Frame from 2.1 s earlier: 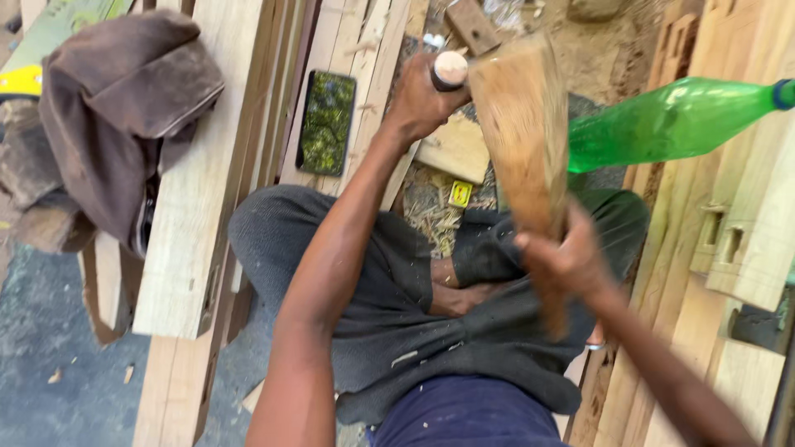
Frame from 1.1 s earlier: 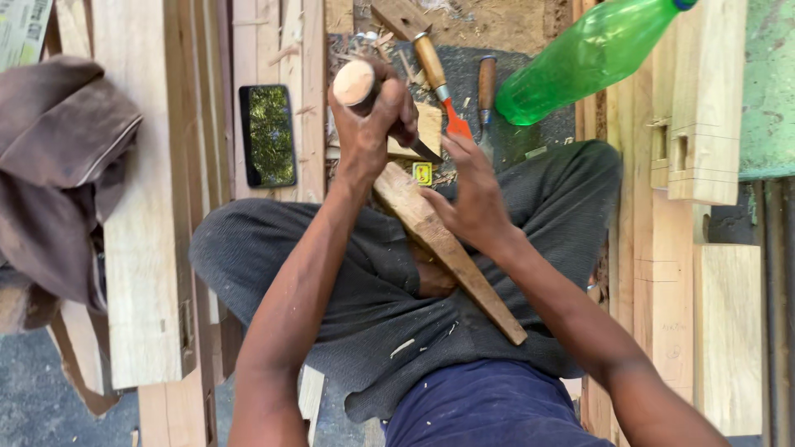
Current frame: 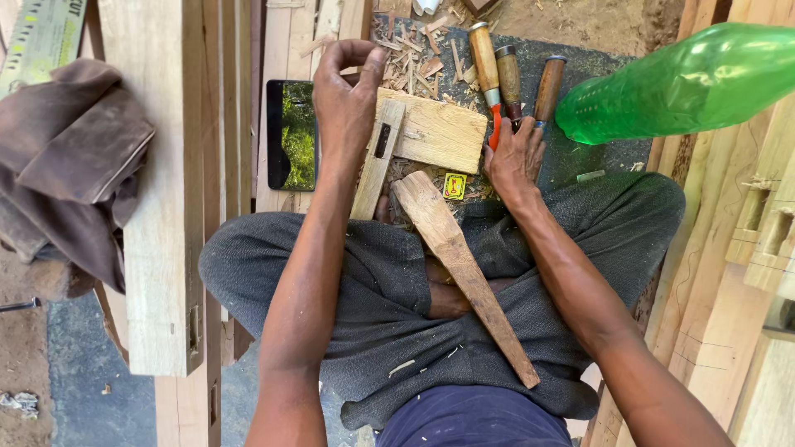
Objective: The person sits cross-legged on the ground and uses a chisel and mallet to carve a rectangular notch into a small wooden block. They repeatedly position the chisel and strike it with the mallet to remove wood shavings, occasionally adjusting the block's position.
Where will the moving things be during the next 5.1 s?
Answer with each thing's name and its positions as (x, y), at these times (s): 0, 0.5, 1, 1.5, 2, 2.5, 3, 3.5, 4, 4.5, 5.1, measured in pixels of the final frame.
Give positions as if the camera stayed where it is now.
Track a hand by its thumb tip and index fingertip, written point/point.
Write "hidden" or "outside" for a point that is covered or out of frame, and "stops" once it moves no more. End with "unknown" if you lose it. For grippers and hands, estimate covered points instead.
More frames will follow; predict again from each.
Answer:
wooden mallet: (457, 263) (457, 263) (457, 263) (457, 263) (457, 263) (457, 263) (462, 268) (467, 260) (687, 258) (536, 112) (551, 111)
wide orange-bladed chisel: (493, 99) (501, 106) (308, 127) (288, 124) (298, 134) (338, 130) (347, 115) (339, 118) (333, 104) (339, 86) (354, 110)
left hand: (378, 55)/(374, 57) (402, 67)/(399, 69) (266, 60)/(288, 54) (174, 92)/(221, 55) (299, 107)/(296, 79) (362, 95)/(350, 81) (374, 81)/(370, 68) (384, 98)/(377, 85) (386, 100)/(383, 73) (401, 85)/(403, 56) (423, 115)/(403, 48)
right hand: (487, 151)/(507, 121) (500, 143)/(518, 127) (412, 174)/(406, 150) (439, 155)/(427, 151) (476, 185)/(469, 179) (469, 223)/(465, 215) (463, 264)/(471, 242) (471, 304)/(481, 255) (592, 274)/(657, 206) (551, 209)/(593, 113) (572, 222)/(618, 135)

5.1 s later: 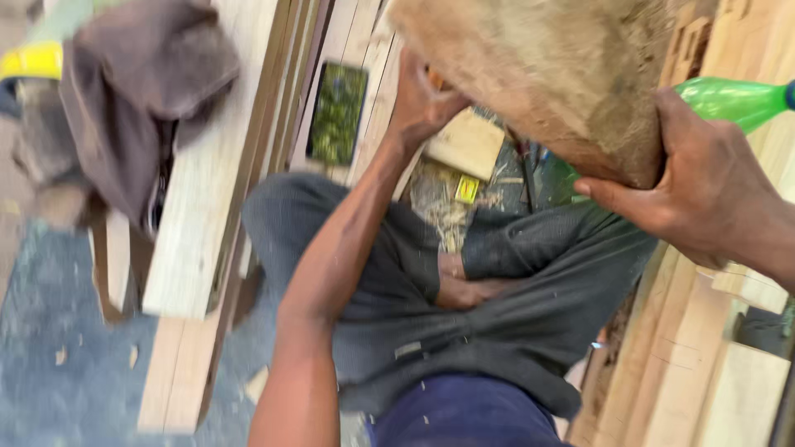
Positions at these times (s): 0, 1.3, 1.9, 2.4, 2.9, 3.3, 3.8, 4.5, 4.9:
wooden mallet: (584, 106) (500, 251) (477, 255) (465, 246) (460, 254) (465, 257) (476, 259) (466, 265) (466, 265)
wide orange-bladed chisel: (435, 77) (405, 75) (391, 62) (398, 74) (436, 113) (372, 69) (411, 89) (431, 120) (431, 120)
left hand: (494, 88)/(476, 39) (450, 77)/(437, 68) (436, 58)/(410, 32) (448, 70)/(434, 75) (471, 121)/(454, 108) (359, 28)/(330, 6) (430, 75)/(406, 50) (476, 133)/(456, 133) (453, 147)/(436, 90)
right hand: (595, 196)/(634, 127) (497, 281)/(499, 256) (478, 282)/(478, 267) (468, 276)/(466, 258) (459, 283)/(454, 255) (463, 283)/(459, 258) (469, 279)/(467, 257) (525, 167)/(521, 148) (389, 85)/(410, 113)

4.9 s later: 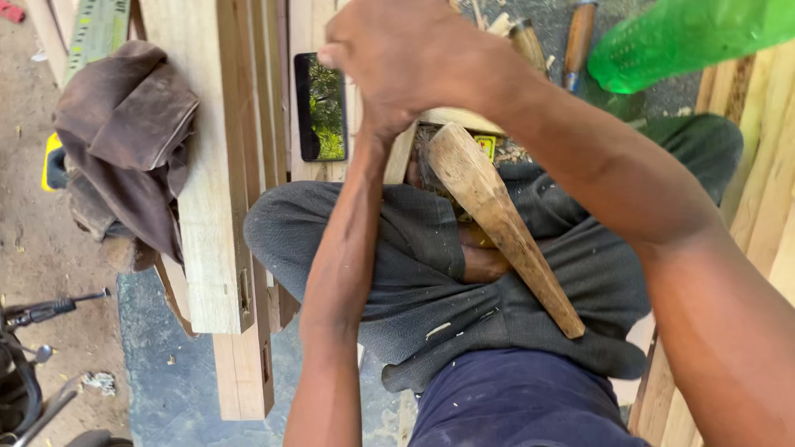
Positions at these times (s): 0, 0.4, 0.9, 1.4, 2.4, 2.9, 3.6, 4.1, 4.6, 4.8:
wide orange-bladed chisel: (394, 76) (394, 76) (394, 76) (395, 52) (414, 96) (411, 86) (542, 100) (508, 46) (498, 46) (501, 43)
narrow wooden piece with rectangular notch: (400, 155) (400, 155) (400, 155) (400, 155) (400, 155) (400, 155) (400, 155) (400, 155) (421, 137) (430, 133)
left hand: (442, 93)/(408, 27) (442, 98)/(414, 42) (431, 71)/(406, 30) (432, 68)/(410, 42) (428, 91)/(422, 65) (432, 84)/(417, 71) (597, 117)/(581, 53) (188, 260)/(185, 256) (363, 248)/(364, 245) (384, 255)/(382, 252)
right hand: (327, 54)/(368, 75) (317, 65)/(324, 62) (312, 20)/(325, 44) outside/(333, 29) (410, 66)/(402, 76) (399, 118)/(399, 79) (538, 107)/(559, 86) (504, 64)/(514, 71) (493, 66)/(502, 79) (494, 64)/(505, 77)

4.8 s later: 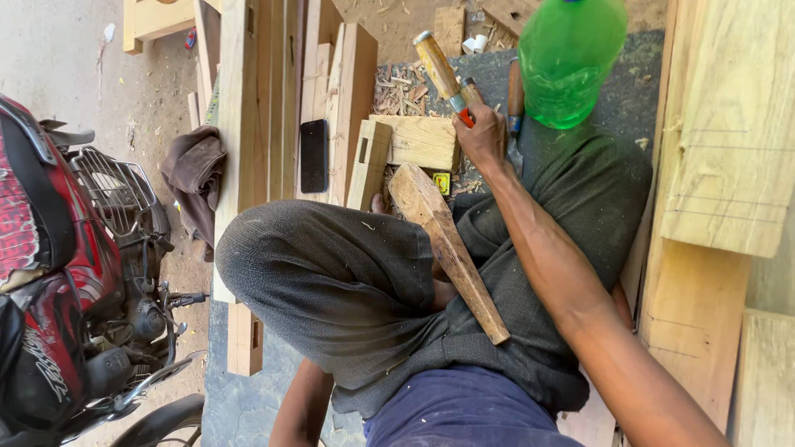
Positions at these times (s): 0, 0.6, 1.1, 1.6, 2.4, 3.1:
wide orange-bladed chisel: (458, 103) (456, 113) (453, 108) (479, 108) (451, 133) (408, 170)
narrow wooden piece with rectangular notch: (368, 166) (366, 167) (363, 163) (395, 179) (391, 177) (386, 179)
left hand: (361, 269)/(366, 269) (373, 267)/(375, 264) (378, 280)/(378, 275) (372, 293)/(371, 285) (358, 299)/(353, 287) (365, 300)/(359, 285)
right hand: (459, 119)/(467, 127) (454, 130)/(463, 137) (449, 122)/(460, 127) (455, 109)/(460, 105) (421, 139)/(429, 131) (384, 171)/(382, 163)

